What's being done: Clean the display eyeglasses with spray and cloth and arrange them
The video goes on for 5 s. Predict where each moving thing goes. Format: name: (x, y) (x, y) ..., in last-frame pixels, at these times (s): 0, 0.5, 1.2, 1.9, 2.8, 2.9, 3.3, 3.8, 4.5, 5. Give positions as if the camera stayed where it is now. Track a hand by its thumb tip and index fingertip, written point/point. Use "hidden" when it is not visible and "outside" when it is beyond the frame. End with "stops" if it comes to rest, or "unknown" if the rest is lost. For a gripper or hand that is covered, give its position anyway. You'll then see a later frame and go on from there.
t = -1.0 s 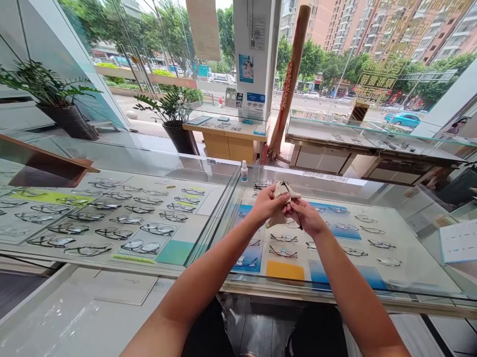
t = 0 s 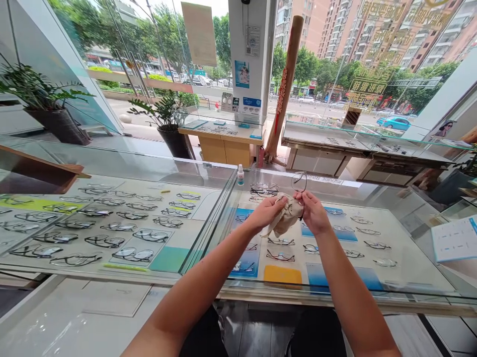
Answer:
left hand: (290, 198)/(287, 210) (292, 200)/(295, 209) (298, 213)/(298, 202) (294, 211)/(292, 213) (291, 198)/(290, 209) (293, 201)/(290, 212) (294, 200)/(292, 208) (298, 210)/(295, 208) (297, 210)/(293, 210) (295, 207)/(290, 213)
right hand: (303, 194)/(298, 199) (295, 196)/(292, 200) (296, 196)/(290, 198) (298, 194)/(293, 197) (294, 198)/(291, 201) (297, 196)/(293, 199) (292, 198)/(290, 200) (296, 196)/(293, 199) stops

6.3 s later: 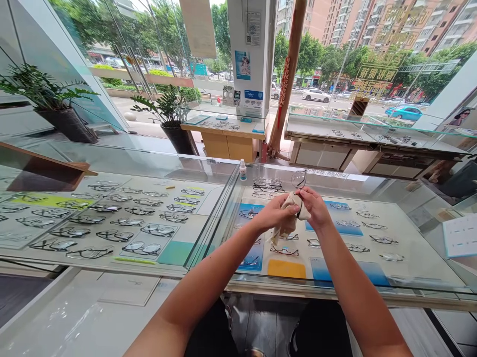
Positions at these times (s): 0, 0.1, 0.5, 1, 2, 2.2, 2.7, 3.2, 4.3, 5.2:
black-rimmed eyeglasses: (300, 192) (300, 189) (300, 192) (298, 192) (308, 192) (307, 190) (308, 191) (302, 199) (301, 187) (287, 187)
beige cleaning cloth: (287, 216) (287, 216) (288, 216) (284, 218) (285, 210) (274, 200) (214, 168) (221, 198) stops
left hand: (303, 208)/(299, 206) (302, 204)/(295, 206) (300, 202)/(297, 208) (295, 195)/(290, 208) (288, 187)/(286, 203) (274, 175)/(273, 191) (223, 160)/(221, 166) (259, 178)/(261, 172) (298, 205)/(295, 198) (292, 201)/(288, 179)

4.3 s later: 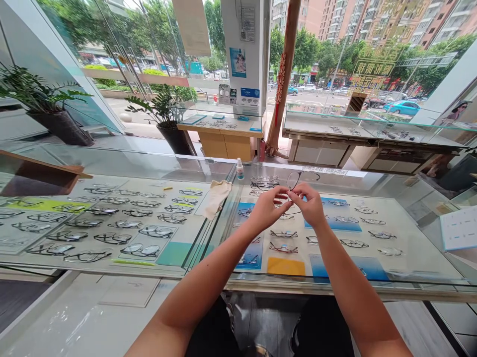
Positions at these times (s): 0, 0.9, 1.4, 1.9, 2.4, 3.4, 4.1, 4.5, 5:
black-rimmed eyeglasses: (297, 184) (284, 185) (283, 179) (285, 180) (286, 180) (284, 177) stops
left hand: (294, 203)/(291, 196) (289, 199)/(284, 177) (279, 185)/(265, 168) (280, 186)/(265, 170) (279, 186)/(265, 169) (279, 185)/(263, 166) (279, 184)/(262, 167) stops
right hand: (289, 193)/(291, 198) (296, 192)/(294, 198) (294, 195)/(304, 177) (296, 191)/(305, 176) (298, 190)/(308, 176) (296, 189)/(305, 174) (295, 189)/(304, 173) (294, 189)/(303, 173) (294, 189)/(308, 175)

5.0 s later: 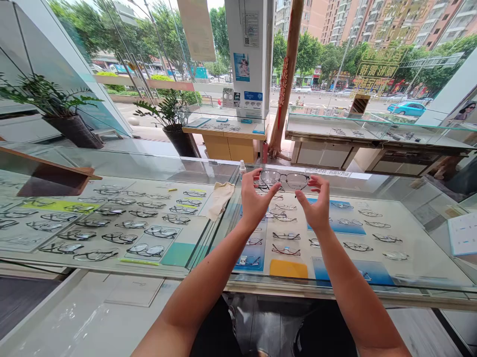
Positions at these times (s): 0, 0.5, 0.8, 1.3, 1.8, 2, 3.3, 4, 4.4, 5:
black-rimmed eyeglasses: (284, 179) (285, 180) (283, 180) (276, 179) (280, 180) (282, 181) (285, 186) (286, 193) stops
left hand: (280, 184)/(263, 170) (278, 182)/(262, 171) (281, 186)/(262, 170) (277, 183)/(256, 169) (279, 184)/(259, 167) (282, 187)/(263, 169) (289, 198)/(287, 175) (288, 199)/(285, 174) (289, 200)/(279, 170) (289, 195)/(285, 198)
right hand: (296, 191)/(310, 177) (299, 191)/(310, 179) (312, 185)/(308, 179) (310, 183)/(303, 180) (311, 185)/(306, 179) (313, 184)/(305, 180) (297, 192)/(295, 194) (292, 195)/(290, 197) (294, 193)/(291, 195) (289, 194)/(286, 193)

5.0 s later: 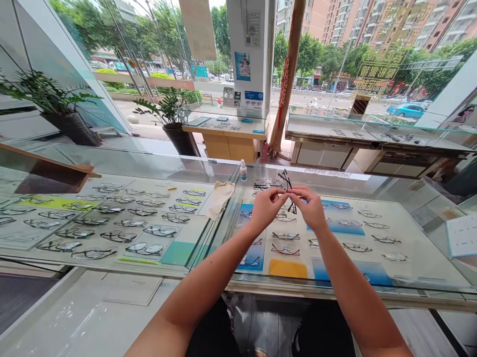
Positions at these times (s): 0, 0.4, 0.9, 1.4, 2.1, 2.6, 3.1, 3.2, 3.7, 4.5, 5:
black-rimmed eyeglasses: (288, 191) (284, 189) (273, 200) (269, 204) stops
thin metal-framed eyeglasses: hidden hidden (272, 186) (272, 186) (274, 187) (288, 188) (288, 179) (292, 165) (296, 149) (287, 142) (284, 139)
left hand: (290, 195)/(286, 198) (279, 188)/(278, 190) (269, 198)/(270, 198) (269, 198)/(269, 199) (271, 191)/(274, 189) (286, 195)/(287, 193) (290, 180)/(285, 184) (294, 167)/(288, 171) (294, 149)/(290, 155) (278, 148)/(276, 153) (281, 143)/(276, 148)
right hand: (290, 194)/(287, 193) (290, 196)/(286, 200) (311, 184)/(316, 200) (310, 184)/(318, 200) (303, 187)/(308, 201) (290, 193)/(292, 198) (292, 180)/(292, 187) (296, 164)/(296, 172) (301, 146)/(301, 158) (325, 136)/(324, 143) (328, 134)/(331, 132)

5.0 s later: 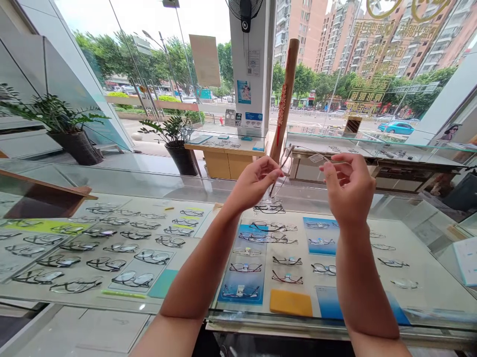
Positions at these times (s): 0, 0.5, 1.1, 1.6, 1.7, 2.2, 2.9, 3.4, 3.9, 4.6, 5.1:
thin metal-framed eyeglasses: (286, 167) (293, 179) (275, 163) (275, 164) (279, 167) (295, 173) (321, 195) (314, 200) (302, 205) (287, 220) (283, 225)
small spray bottle: (244, 191) (244, 191) hidden hidden hidden hidden (242, 184) (245, 187) (264, 215) (264, 218) (266, 218)
left hand: (284, 172)/(278, 176) (296, 180)/(291, 184) (276, 159)/(272, 165) (275, 160)/(273, 164) (281, 165)/(277, 168) (294, 177)/(291, 181) (250, 186)/(240, 179) (251, 191)/(247, 188) (266, 196)/(268, 217) (268, 205)/(265, 226) (273, 207)/(266, 229)
right hand: (328, 164)/(331, 161) (300, 176)/(307, 182) (313, 177)/(317, 179) (312, 177)/(316, 180) (303, 177)/(305, 174) (287, 184)/(283, 182) (315, 202)/(308, 201) (311, 203)/(304, 204) (299, 208)/(292, 209) (284, 221)/(279, 225) (279, 228)/(273, 232)

